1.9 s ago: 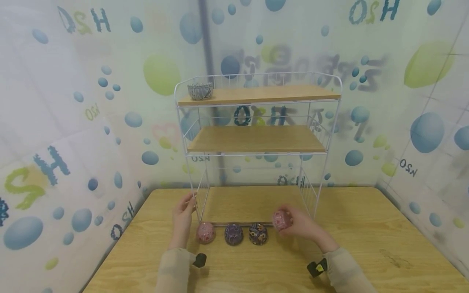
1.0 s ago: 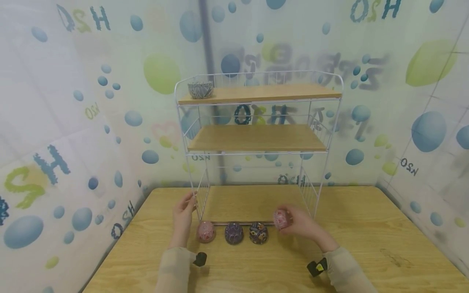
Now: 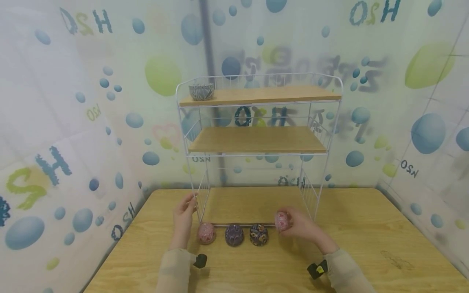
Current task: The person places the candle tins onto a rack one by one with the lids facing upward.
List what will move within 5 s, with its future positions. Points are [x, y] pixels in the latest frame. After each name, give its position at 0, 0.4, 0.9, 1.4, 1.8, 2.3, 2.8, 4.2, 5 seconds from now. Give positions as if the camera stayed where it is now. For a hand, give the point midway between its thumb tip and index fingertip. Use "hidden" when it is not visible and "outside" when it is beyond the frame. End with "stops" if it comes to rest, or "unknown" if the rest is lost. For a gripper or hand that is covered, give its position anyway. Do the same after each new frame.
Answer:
pink patterned candle tin: [284, 221] [284, 220] [283, 220] [282, 219] [283, 220] [283, 220] [283, 218] [287, 209] [289, 202]
right hand: [276, 223] [276, 222] [276, 221] [277, 220] [277, 221] [277, 220] [277, 220] [280, 211] [281, 204]

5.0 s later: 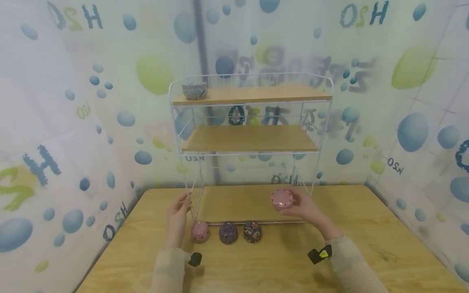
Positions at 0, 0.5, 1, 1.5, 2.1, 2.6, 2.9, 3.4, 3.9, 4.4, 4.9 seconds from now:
pink patterned candle tin: [282, 199] [285, 194] [285, 190] [284, 185] [282, 178] [282, 173] [282, 169] [281, 165] [279, 158] [277, 153] [276, 147]
right hand: [274, 202] [279, 195] [280, 191] [277, 187] [276, 180] [275, 175] [275, 171] [274, 166] [271, 160] [270, 155] [269, 149]

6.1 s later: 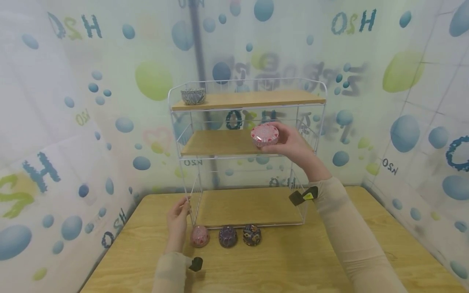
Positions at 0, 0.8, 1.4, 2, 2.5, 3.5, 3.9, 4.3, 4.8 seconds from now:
pink patterned candle tin: [265, 136] [257, 123] [249, 114] [246, 105] [241, 93] [227, 86] [227, 86] [226, 88] [223, 91]
right hand: [256, 138] [249, 125] [242, 116] [238, 107] [234, 95] [221, 90] [221, 90] [219, 92] [219, 94]

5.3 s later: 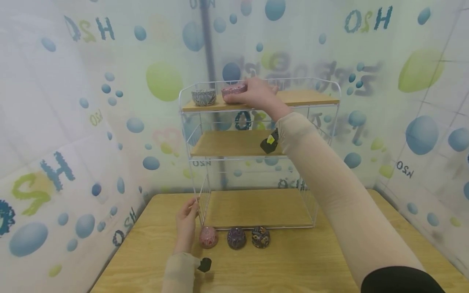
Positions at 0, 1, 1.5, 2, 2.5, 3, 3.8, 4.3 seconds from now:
right hand: [229, 96] [230, 96] [243, 96] [253, 107] [260, 136] [256, 176] [259, 211] [256, 221]

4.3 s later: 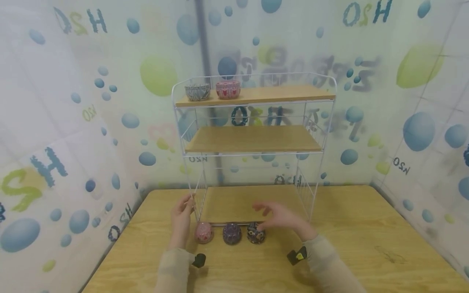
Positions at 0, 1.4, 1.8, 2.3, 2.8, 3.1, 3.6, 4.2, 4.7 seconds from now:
dark multicolored floral candle tin: [256, 233] [255, 233] [256, 234] [256, 234] [256, 234] [256, 233] [256, 225] [257, 216] [256, 215]
right hand: [251, 218] [250, 231] [250, 232] [251, 235] [250, 235] [250, 233] [250, 224] [252, 215] [251, 214]

